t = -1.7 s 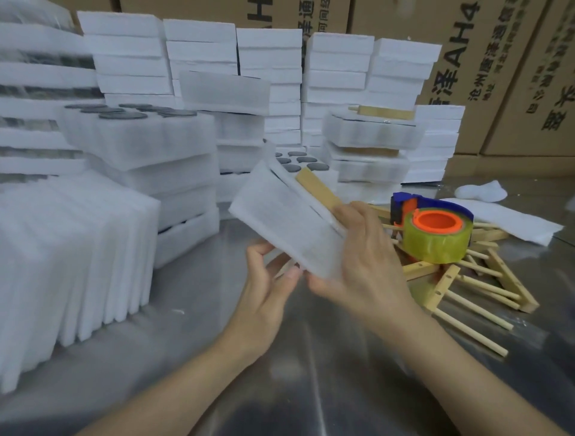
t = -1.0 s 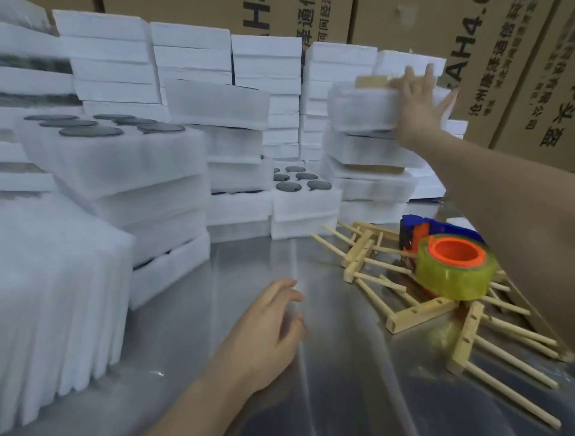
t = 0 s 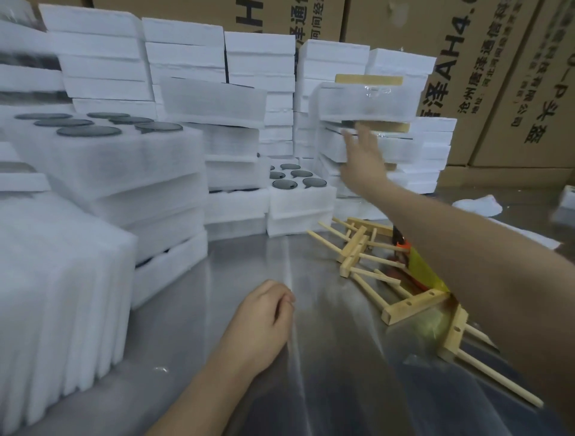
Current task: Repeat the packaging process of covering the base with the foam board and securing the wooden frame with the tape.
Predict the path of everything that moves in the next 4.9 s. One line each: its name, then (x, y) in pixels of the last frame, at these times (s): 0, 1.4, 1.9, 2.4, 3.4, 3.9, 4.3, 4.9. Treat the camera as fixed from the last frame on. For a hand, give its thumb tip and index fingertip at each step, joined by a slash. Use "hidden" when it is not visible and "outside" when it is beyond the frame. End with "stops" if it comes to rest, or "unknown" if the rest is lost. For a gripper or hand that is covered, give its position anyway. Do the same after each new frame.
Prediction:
foam base with six jars: (300, 191) (298, 293) (317, 297) (336, 301) (302, 314) (317, 313) (317, 316) (294, 324)
white foam board: (126, 292) (126, 292) (125, 290) (174, 250) (289, 266) (294, 274) (304, 273) (289, 279)
left hand: (286, 294)/(294, 302) (254, 279)/(240, 256) unknown
right hand: (347, 164)/(348, 132) (335, 285)/(313, 271) (132, 277)/(125, 288) (245, 200)/(233, 189) (308, 297)/(300, 284) (356, 256)/(363, 278) (348, 272)/(335, 259) (330, 289)/(309, 268)

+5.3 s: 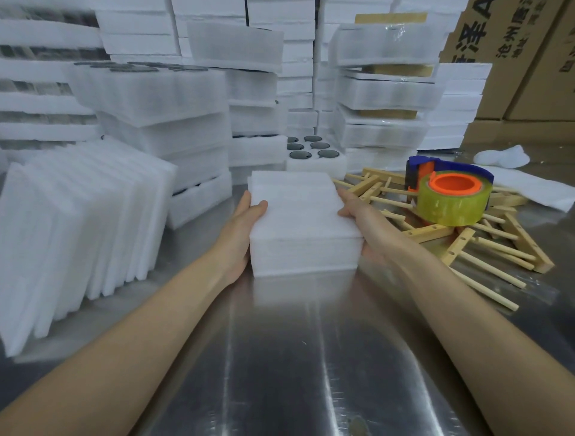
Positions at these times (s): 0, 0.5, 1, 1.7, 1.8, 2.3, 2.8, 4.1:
foam base with six jars: (305, 248) (306, 248) (306, 248) (304, 249) (304, 250) (306, 249) (318, 255) (319, 257)
white foam board: (301, 205) (303, 205) (303, 205) (299, 211) (299, 212) (303, 209) (312, 212) (315, 214)
wooden frame with three pegs: (383, 200) (376, 202) (371, 142) (294, 195) (294, 196) (301, 197) (301, 197) (309, 201)
left hand: (269, 204)/(264, 190) (268, 207)/(275, 192) (268, 206)/(276, 193) (268, 206)/(275, 193) (269, 206)/(276, 192) (237, 187)/(279, 200) (264, 200)/(258, 194) (274, 209)/(267, 189)
right hand: (339, 214)/(319, 194) (383, 216)/(377, 215) (386, 157)/(377, 148) (312, 209)/(298, 206) (313, 209)/(300, 208) (345, 180)/(324, 193) (335, 186)/(332, 172) (334, 222)/(314, 212)

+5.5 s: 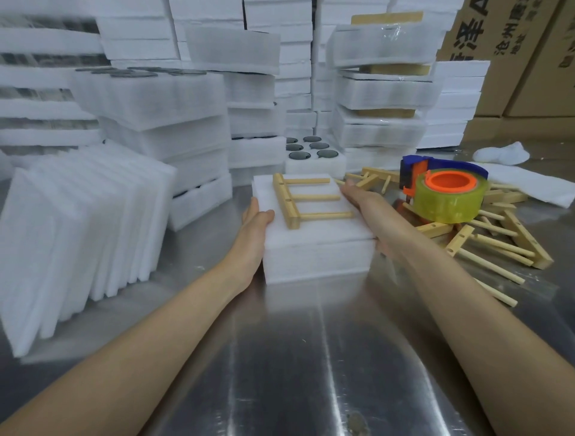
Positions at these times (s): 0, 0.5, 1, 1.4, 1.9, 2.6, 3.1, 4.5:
blue and orange tape dispenser: (447, 189) (447, 189) (443, 182) (397, 90) (318, 135) (319, 128) (326, 132) (361, 141)
left hand: (269, 213)/(276, 189) (264, 203)/(282, 203) (253, 195)/(279, 198) (252, 152)/(276, 168) (244, 148)/(279, 148) (247, 112)/(288, 112) (271, 149)/(288, 155) (274, 174)/(282, 191)
right hand: (341, 180)/(329, 192) (439, 159)/(443, 133) (418, 201)/(445, 184) (376, 175)/(404, 146) (332, 200)/(344, 180) (329, 185)/(330, 140) (351, 171)/(389, 101) (376, 172)/(418, 100)

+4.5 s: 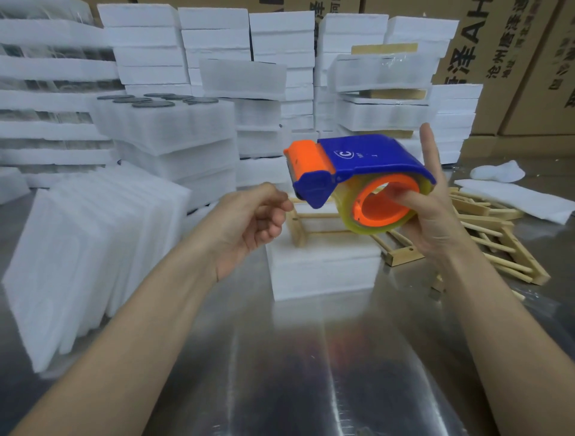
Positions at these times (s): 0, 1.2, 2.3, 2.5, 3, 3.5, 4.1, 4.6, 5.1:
foam base with six jars: (323, 271) (323, 271) (323, 271) (323, 271) (323, 271) (323, 271) (325, 271) (356, 269) (356, 269)
white foam board: (319, 238) (319, 238) (319, 238) (319, 238) (319, 238) (319, 238) (319, 231) (289, 233) (289, 233)
blue and orange tape dispenser: (370, 180) (424, 171) (408, 202) (408, 202) (410, 203) (395, 203) (407, 205) (409, 207) (444, 204)
left hand: (284, 196)/(293, 213) (210, 170)/(193, 195) (268, 241)/(241, 271) (267, 262)/(234, 243) (332, 186)/(320, 184) (307, 204)/(311, 193) (295, 222)/(266, 214) (350, 205)/(339, 184) (345, 218)/(330, 197)
right hand: (379, 194)/(416, 127) (433, 163)/(474, 129) (422, 203)/(446, 167) (422, 205)/(446, 168) (421, 204)/(445, 168) (409, 210)/(426, 162) (423, 209)/(446, 166) (423, 214)/(442, 169) (467, 210)/(476, 170)

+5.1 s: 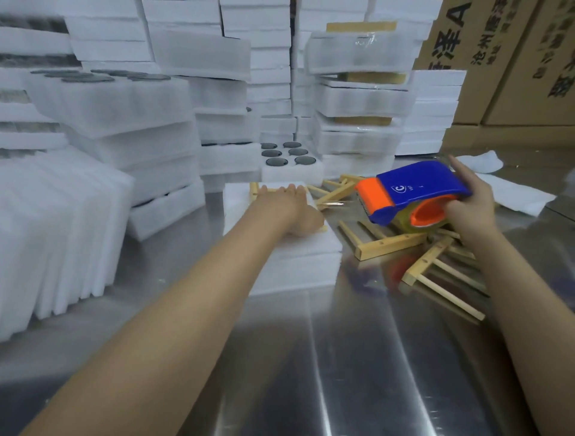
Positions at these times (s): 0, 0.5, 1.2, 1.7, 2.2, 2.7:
foam base with six jars: (298, 267) (298, 267) (298, 267) (298, 267) (278, 268) (256, 270)
white foam board: (301, 241) (301, 241) (301, 241) (301, 241) (284, 225) (272, 213)
wooden frame with three pegs: (270, 198) (270, 198) (270, 198) (270, 198) (276, 211) (268, 200)
blue and orange tape dispenser: (416, 195) (413, 194) (451, 189) (421, 192) (432, 198) (432, 198)
left hand: (310, 210)/(298, 187) (336, 197)/(337, 202) (336, 193)/(339, 198) (333, 214)/(327, 201) (238, 166)/(240, 141) (215, 191)/(227, 184)
right hand: (440, 202)/(450, 159) (434, 194)/(441, 157) (465, 197)/(489, 195) (414, 177)/(416, 153) (328, 196)/(300, 204) (310, 201)/(290, 194)

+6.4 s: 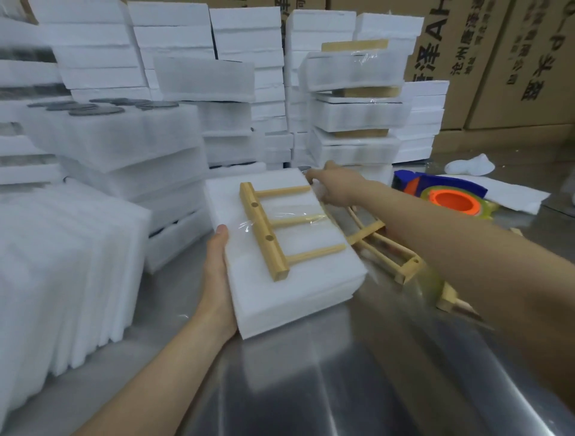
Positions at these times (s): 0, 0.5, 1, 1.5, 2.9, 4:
foam base with six jars: (296, 304) (287, 292) (279, 281) (295, 190) (303, 193) (289, 190)
white foam board: (283, 241) (277, 239) (271, 238) (273, 161) (294, 174) (284, 175)
wooden frame with three pegs: (280, 225) (271, 216) (262, 208) (299, 142) (296, 164) (284, 164)
foam base with six jars: (314, 183) (369, 213) (381, 239) stops
right hand: (324, 196)/(307, 182) (395, 230)/(370, 212) (305, 305)/(287, 254) (344, 204)/(325, 146) (328, 201)/(315, 170) (305, 182)/(299, 173)

